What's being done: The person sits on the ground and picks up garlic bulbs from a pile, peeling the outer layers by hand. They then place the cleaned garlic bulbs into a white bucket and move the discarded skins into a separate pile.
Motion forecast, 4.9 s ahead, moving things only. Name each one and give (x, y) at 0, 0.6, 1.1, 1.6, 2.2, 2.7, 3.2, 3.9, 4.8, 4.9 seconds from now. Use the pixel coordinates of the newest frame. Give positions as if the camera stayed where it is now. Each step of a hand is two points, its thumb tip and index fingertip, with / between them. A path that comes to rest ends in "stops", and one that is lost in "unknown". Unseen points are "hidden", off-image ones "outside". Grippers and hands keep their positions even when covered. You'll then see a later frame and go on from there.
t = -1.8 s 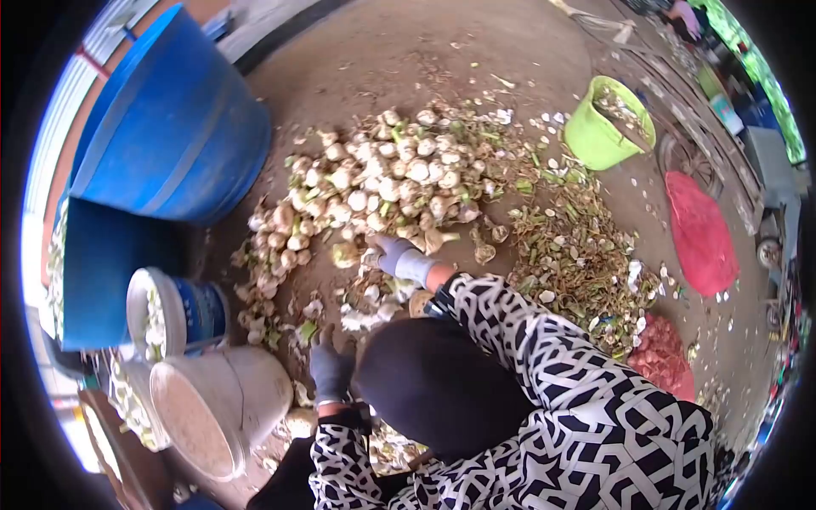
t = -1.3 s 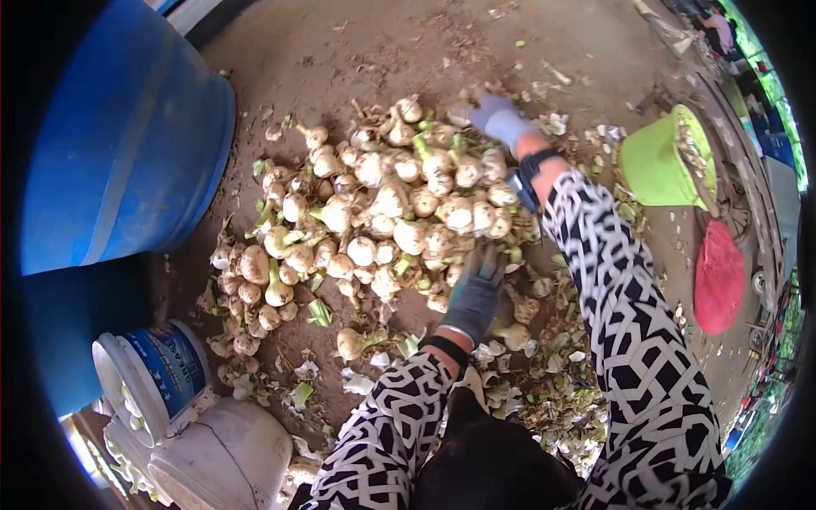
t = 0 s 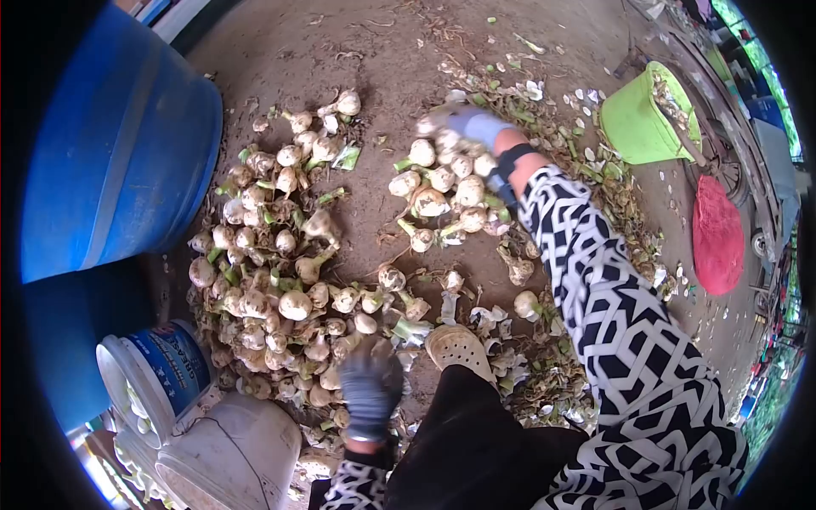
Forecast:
pile of garlic bulbs: (319, 249) (311, 266) (301, 314) (298, 303) (293, 310) stops
garlic bulb with green stem: hidden hidden hidden hidden (421, 392) (386, 397) (341, 391) (401, 450) (409, 469) (411, 469)
left hand: (393, 363)/(389, 344) (367, 353)/(361, 335) (405, 407)/(388, 393) (433, 400)/(400, 383) (427, 397)/(413, 380) (376, 397)/(379, 392) (380, 450)/(344, 433) unknown
right hand: (429, 121)/(439, 110) (473, 150)/(485, 132) (425, 273)/(424, 238) (364, 301)/(373, 274) (437, 271)/(424, 250) (422, 321)/(422, 298) (369, 441)/(349, 418) unknown

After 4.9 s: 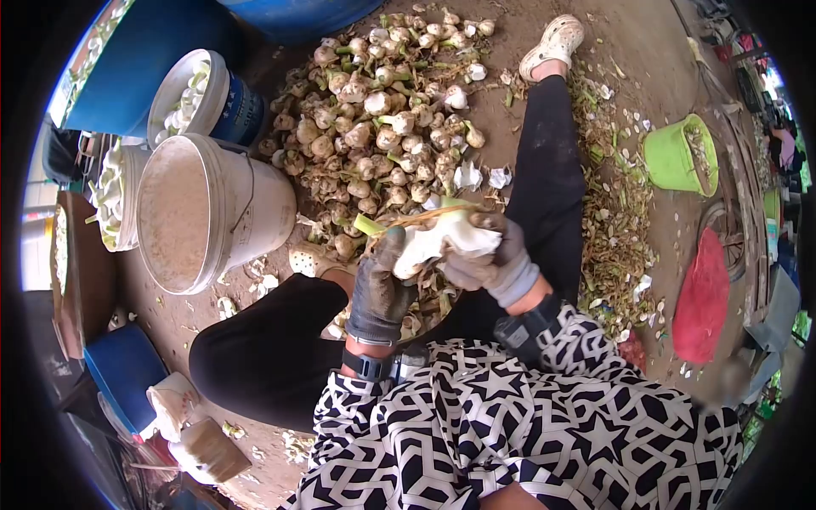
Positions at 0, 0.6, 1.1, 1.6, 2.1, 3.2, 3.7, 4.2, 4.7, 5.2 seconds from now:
garlic bulb with green stem: (405, 249) (401, 214) (449, 178) (489, 149) (522, 126) (534, 132) (422, 168) (404, 221) (380, 245) (354, 244)
left hand: (393, 234)/(412, 221) (346, 218)/(364, 201) (451, 257)/(467, 243) (428, 242)/(432, 236) (435, 247)/(424, 224) (445, 222)/(436, 230) (434, 185)/(424, 165) (415, 220)/(400, 193) (347, 222)/(364, 213) (332, 230)/(348, 215)
right hand: (482, 223)/(450, 244) (576, 317)/(538, 299) (544, 257)/(477, 225) (480, 170)/(484, 151) (486, 155)/(508, 137) (532, 130)/(539, 128) (441, 160)/(425, 153) (433, 212)/(432, 201) (462, 211)/(464, 199) (411, 329)/(405, 320)

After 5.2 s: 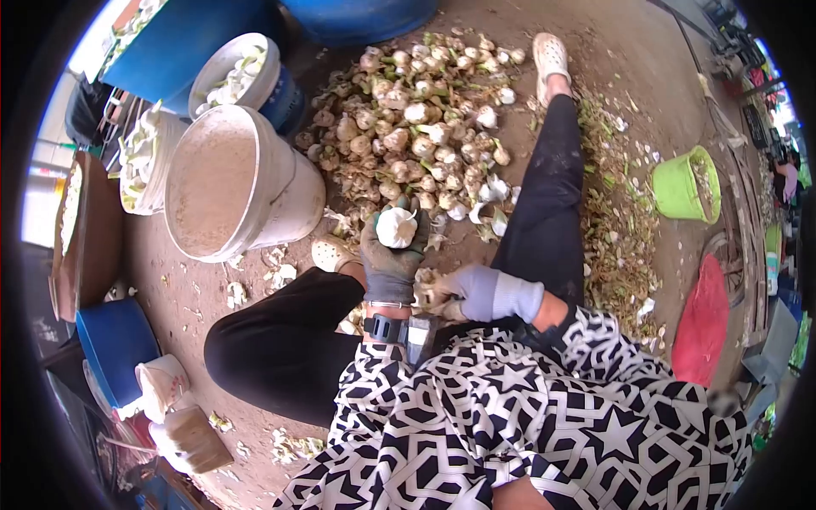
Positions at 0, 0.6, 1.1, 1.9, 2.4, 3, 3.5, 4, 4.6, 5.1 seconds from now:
garlic bulb with green stem: hidden hidden (365, 236) (410, 243) (417, 240) (413, 242) (387, 238) (396, 246) (396, 249) (363, 251)
left hand: (375, 213)/(391, 202) (416, 231)/(413, 228) (372, 239)/(357, 245) (386, 208)/(392, 199) (412, 243)/(394, 215) (346, 225)/(403, 210) (356, 213)/(381, 202) (408, 252)/(395, 210) (401, 231)/(396, 208) (327, 223)/(355, 204)
right hand: (443, 312)/(437, 303) (440, 279)/(448, 275) (374, 218)/(380, 212) (425, 220)/(419, 221) (429, 238)/(433, 238) (444, 238)/(426, 240) (467, 261)/(467, 269) (411, 245)/(419, 257) (412, 252)/(420, 247) (447, 287)/(445, 285)

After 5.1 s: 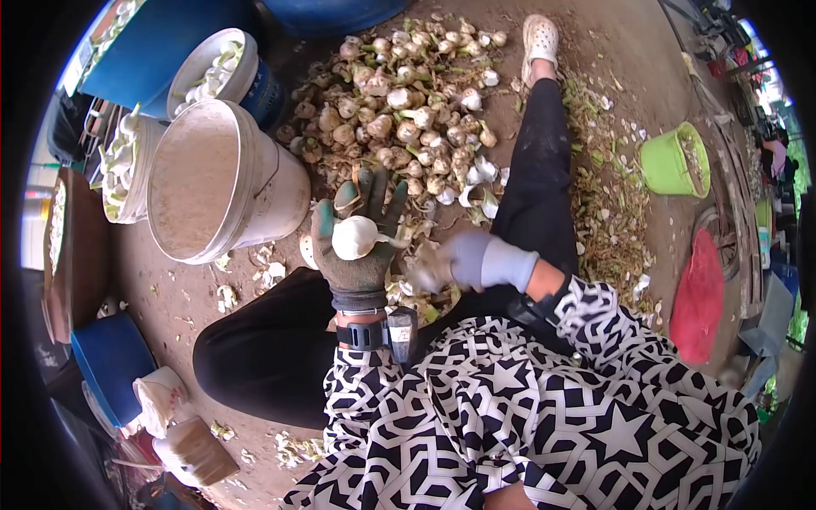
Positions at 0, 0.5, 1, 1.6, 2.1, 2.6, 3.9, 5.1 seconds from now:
garlic bulb with green stem: (356, 237) (346, 226) (201, 186) hidden hidden hidden hidden hidden
garlic bulb with long green stem: hidden hidden (338, 227) (360, 219) (412, 203) (419, 227) (363, 218) (301, 158)
left hand: (315, 210)/(345, 188) (329, 217)/(350, 190) (236, 221)/(272, 188) (361, 230)/(343, 213) (436, 219)/(403, 180) (392, 218)/(397, 202) (329, 209)/(356, 184) (415, 242)/(406, 245)
right hand: (445, 271)/(443, 270) (382, 286)/(393, 292) (436, 256)/(425, 249) (382, 225)/(375, 213) (424, 185)/(422, 183) (437, 209)/(429, 220) (588, 311)/(550, 340) (361, 155)/(346, 127)

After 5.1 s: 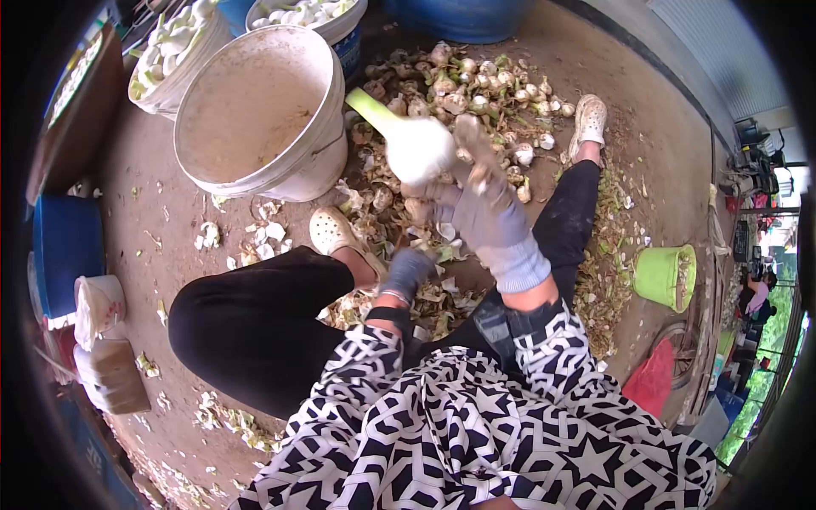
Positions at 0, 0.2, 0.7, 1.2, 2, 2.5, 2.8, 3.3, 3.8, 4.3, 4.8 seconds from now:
garlic bulb with long green stem: (417, 148) (280, 75) hidden hidden hidden hidden hidden hidden hidden hidden hidden
garlic bulb with short stem: hidden hidden hidden (417, 204) (420, 197) (450, 236) (455, 246) (424, 218) (434, 219) (422, 224) (351, 146)
left hand: (434, 263)/(422, 262) (444, 266)/(440, 251) (444, 277)/(438, 255) (427, 274)/(414, 257) (438, 210)/(416, 172) (457, 224)/(457, 216) (453, 236)/(454, 211) (424, 194)/(443, 177) (437, 197)/(450, 180) (414, 193)/(447, 164) (324, 142)/(370, 123)
right hand: (489, 181)/(464, 140) (447, 213)/(443, 198) (455, 295)/(445, 285) (414, 217)/(415, 201) (451, 189)/(452, 172) (486, 230)/(475, 230) (484, 234)/(467, 248) (523, 302)/(511, 305) (489, 221)/(496, 226) (486, 232)/(489, 226) (486, 311)/(481, 304)

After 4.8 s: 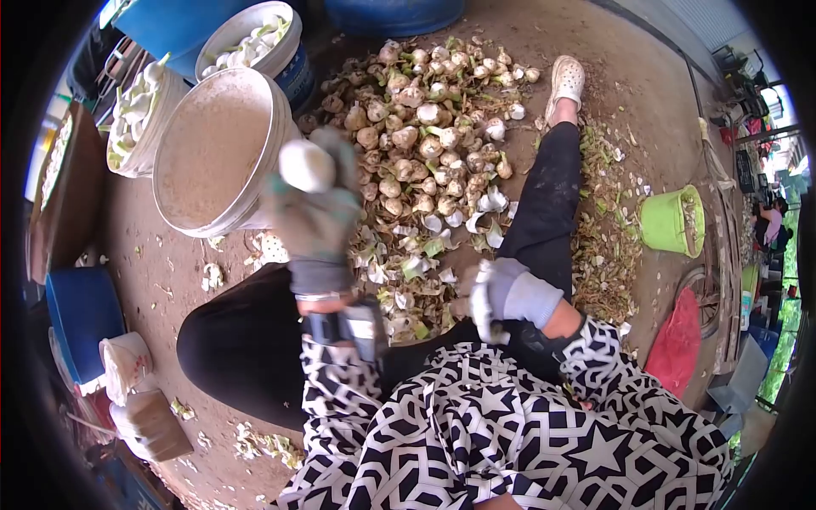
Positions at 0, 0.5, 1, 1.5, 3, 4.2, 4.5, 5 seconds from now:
garlic bulb with short stem: (306, 166) (235, 154) hidden hidden hidden hidden hidden hidden
garlic bulb with dry stalk: hidden (394, 158) (395, 191) (415, 232) (404, 268) hidden hidden hidden
garlic bulb with brown skin: hidden hidden hidden hidden hidden hidden (382, 202) (420, 220)
left hand: (265, 173)/(307, 143) (321, 188)/(350, 188) (414, 201)/(375, 159) (417, 225)/(405, 194) (413, 248)/(428, 219) (317, 182)/(333, 178) (386, 198)/(377, 198) (448, 241)/(402, 174)
right hand: (468, 297)/(464, 290) (391, 171)/(385, 163) (405, 176)/(410, 184) (443, 227)/(439, 231) (424, 250)/(419, 266) (388, 194)/(398, 179) (392, 214)/(394, 191) (437, 201)/(435, 206)

